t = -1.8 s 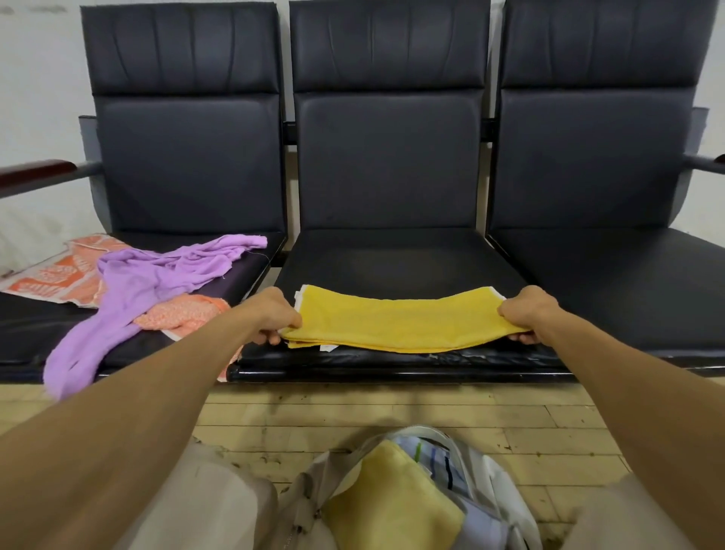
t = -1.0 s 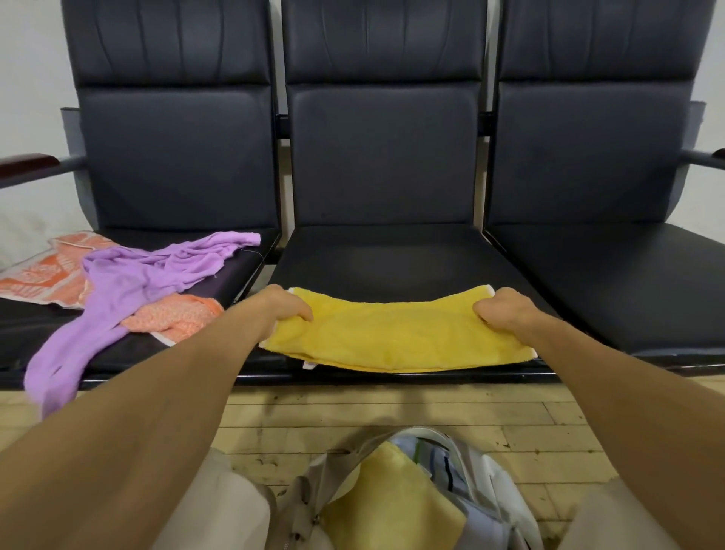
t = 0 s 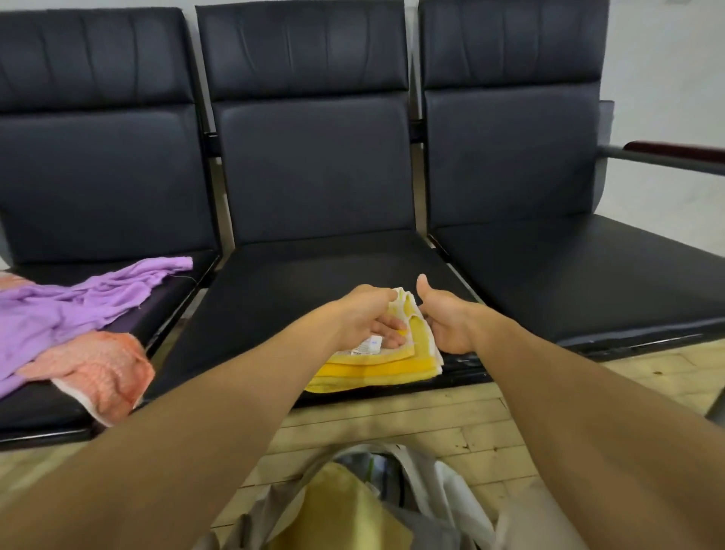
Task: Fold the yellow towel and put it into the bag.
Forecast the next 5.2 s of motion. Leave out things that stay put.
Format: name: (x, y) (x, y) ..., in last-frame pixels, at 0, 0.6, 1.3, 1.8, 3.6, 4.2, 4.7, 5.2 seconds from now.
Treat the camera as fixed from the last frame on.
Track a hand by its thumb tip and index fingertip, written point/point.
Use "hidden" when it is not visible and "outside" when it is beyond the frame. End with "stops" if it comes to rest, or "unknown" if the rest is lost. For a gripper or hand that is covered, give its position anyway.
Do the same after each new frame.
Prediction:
yellow towel with white stripes: (383, 357) (349, 322) (381, 394) outside outside (381, 528) (387, 519) (380, 526)
left hand: (396, 298)/(395, 307) (292, 318)/(291, 328) (314, 412)/(319, 398) outside (417, 434)/(415, 436) (376, 435)/(392, 413) (344, 446)/(346, 441) (338, 457)/(349, 445)
right hand: (418, 278)/(394, 318) (350, 285)/(347, 287) (391, 357)/(386, 363) (396, 498)/(399, 485) outside/(381, 499) (358, 510)/(381, 496) (331, 510)/(342, 473) (343, 503)/(347, 469)

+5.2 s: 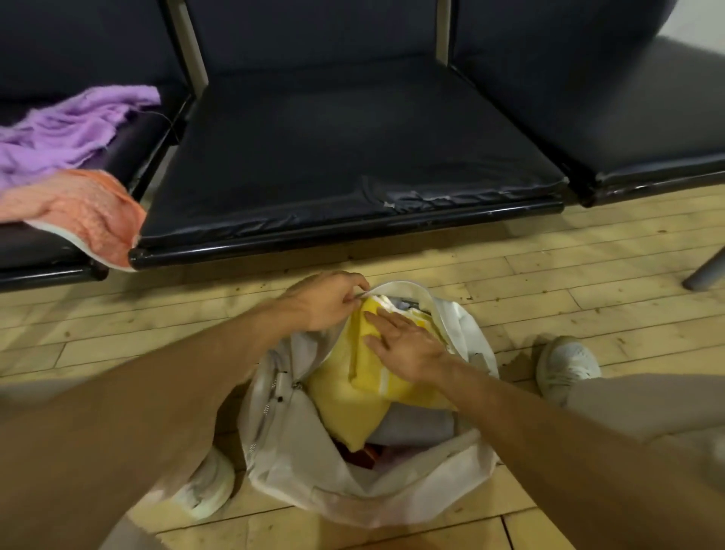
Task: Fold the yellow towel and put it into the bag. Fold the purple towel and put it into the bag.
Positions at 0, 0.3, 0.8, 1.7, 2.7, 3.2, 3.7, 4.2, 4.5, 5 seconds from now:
purple towel: (59, 136) (59, 136) (59, 136) (36, 151) (194, 88) (315, 168) (329, 177) (324, 179) (349, 204) (350, 231)
left hand: (362, 298)/(370, 289) (360, 305)/(370, 306) (106, 188)/(138, 188) outside (18, 72)/(64, 74) (281, 143)/(261, 124) (341, 196)/(342, 177) (296, 209)/(314, 179) (302, 205)/(311, 197) (258, 188)/(216, 203)
right hand: (366, 338)/(366, 312) (407, 330)/(400, 343) (253, 179)/(240, 190) (43, 171)/(30, 165) outside (440, 105)/(427, 118) (459, 135)/(456, 132) (366, 126)/(381, 158) (402, 147)/(420, 152) (382, 159)/(398, 165)

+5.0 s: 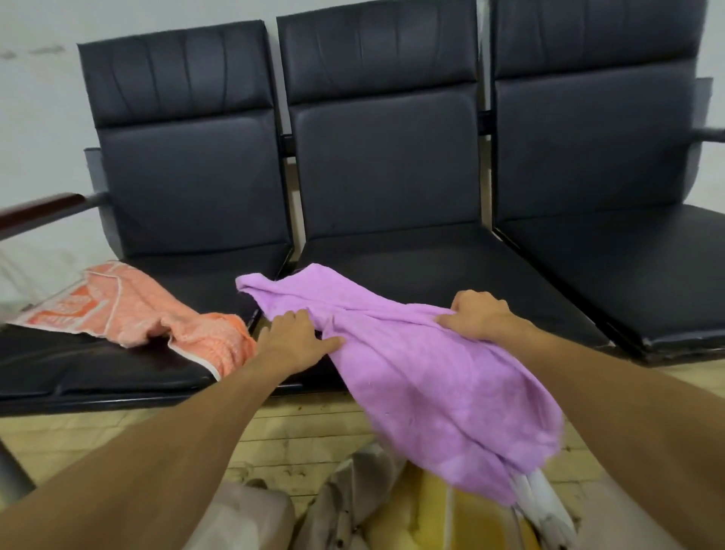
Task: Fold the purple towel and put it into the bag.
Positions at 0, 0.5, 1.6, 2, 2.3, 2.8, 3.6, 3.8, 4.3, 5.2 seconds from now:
purple towel: (408, 363) (436, 358) (436, 349) (425, 267) (439, 290) (407, 304) (418, 323) (410, 319) (406, 306) (413, 356)
left hand: (344, 336)/(311, 346) (337, 294)/(346, 297) (300, 226)/(310, 225) (200, 26)/(214, 36) (150, 25)/(168, 26) (140, 88)/(152, 84) (177, 104)/(184, 99) (188, 118)/(197, 117) (251, 178)/(248, 177) (327, 341)/(331, 333)
right hand: (441, 316)/(454, 319) (474, 276)/(466, 287) (545, 186)/(542, 197) (676, 18)/outside outside outside/(683, 4) (675, 59)/(669, 32) (652, 77)/(645, 68) (571, 140)/(563, 128) (495, 323)/(509, 331)

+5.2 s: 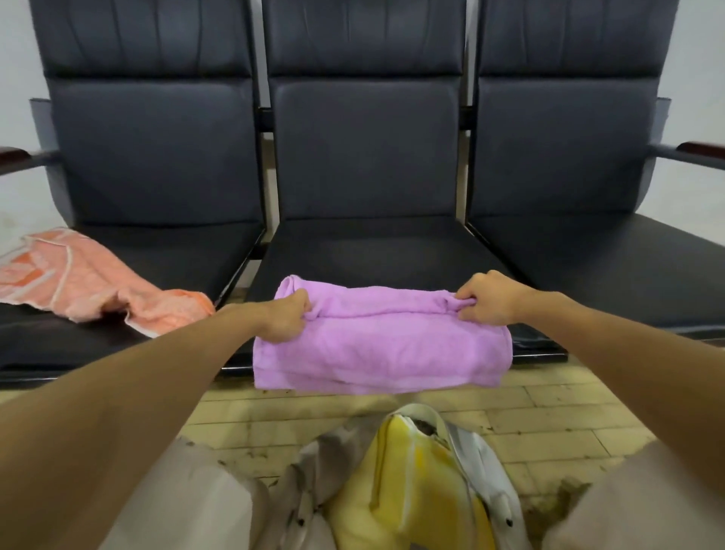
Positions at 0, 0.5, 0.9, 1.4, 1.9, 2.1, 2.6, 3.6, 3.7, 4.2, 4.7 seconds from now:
purple towel: (383, 340) (382, 306) (386, 300) (383, 313) (375, 317) (377, 321) (406, 323) (375, 321) (383, 338) (445, 438) (414, 512)
left hand: (298, 322)/(303, 315) (305, 280)/(306, 282) (280, 276)/(281, 280) (279, 298)/(261, 295) (279, 282)/(276, 289) (288, 254)/(294, 261) (424, 264)/(412, 272) (341, 312)/(326, 245) (344, 335)/(349, 287) (390, 468)/(390, 446) (347, 465)/(343, 461)
right hand: (462, 312)/(475, 320) (462, 273)/(442, 272) (506, 266)/(487, 266) (491, 305)/(494, 313) (448, 296)/(461, 301) (439, 294)/(446, 296) (457, 299)/(447, 309) (382, 284)/(367, 276) (391, 295)/(372, 286) (451, 398)/(439, 401) (407, 453)/(407, 449)

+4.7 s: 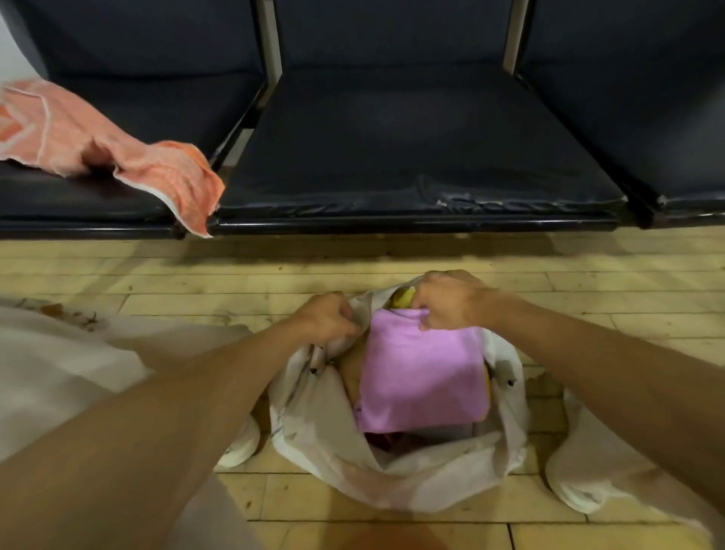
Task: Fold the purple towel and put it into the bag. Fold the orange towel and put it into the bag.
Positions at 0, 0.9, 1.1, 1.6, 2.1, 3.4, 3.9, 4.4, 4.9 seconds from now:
purple towel: (421, 372) (388, 348) (395, 353) (387, 342) (384, 354) (391, 336) stops
orange patterned towel: (96, 145) (96, 145) (96, 145) (96, 145) (96, 145) (129, 163) (218, 143) (341, 161) (373, 177)
left hand: (359, 328)/(355, 325) (340, 299)/(339, 300) (345, 305)/(346, 291) (352, 277)/(352, 279) (362, 310)/(367, 309) (108, 174)/(124, 180) (182, 134)/(167, 131) (346, 135)/(337, 125) (376, 170)/(376, 168)
right hand: (419, 320)/(420, 318) (347, 362)/(356, 314) (367, 377)/(368, 343) (344, 362)/(346, 337) (393, 341)/(382, 331) (171, 165)/(165, 171) (283, 50)/(282, 48) (499, 110)/(486, 111) (487, 134)/(502, 161)

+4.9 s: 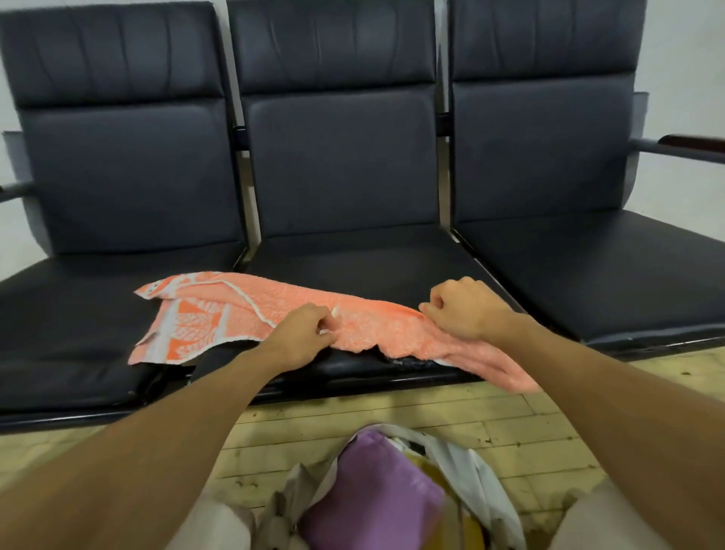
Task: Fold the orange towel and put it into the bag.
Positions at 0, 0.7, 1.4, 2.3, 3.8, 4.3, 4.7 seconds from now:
orange patterned towel: (340, 321) (332, 324) (336, 319) (373, 339) (375, 367) (396, 356) (395, 361)
left hand: (335, 332)/(335, 330) (295, 343)/(305, 332) (326, 295)/(315, 316) (332, 330)/(335, 332) (304, 312)/(306, 325) (280, 333)/(281, 327) (237, 281)/(260, 295)
right hand: (423, 301)/(440, 320) (385, 286)/(386, 292) (345, 316)/(352, 275) (410, 307)/(400, 304) (418, 287)/(419, 293) (454, 282)/(448, 278) unknown

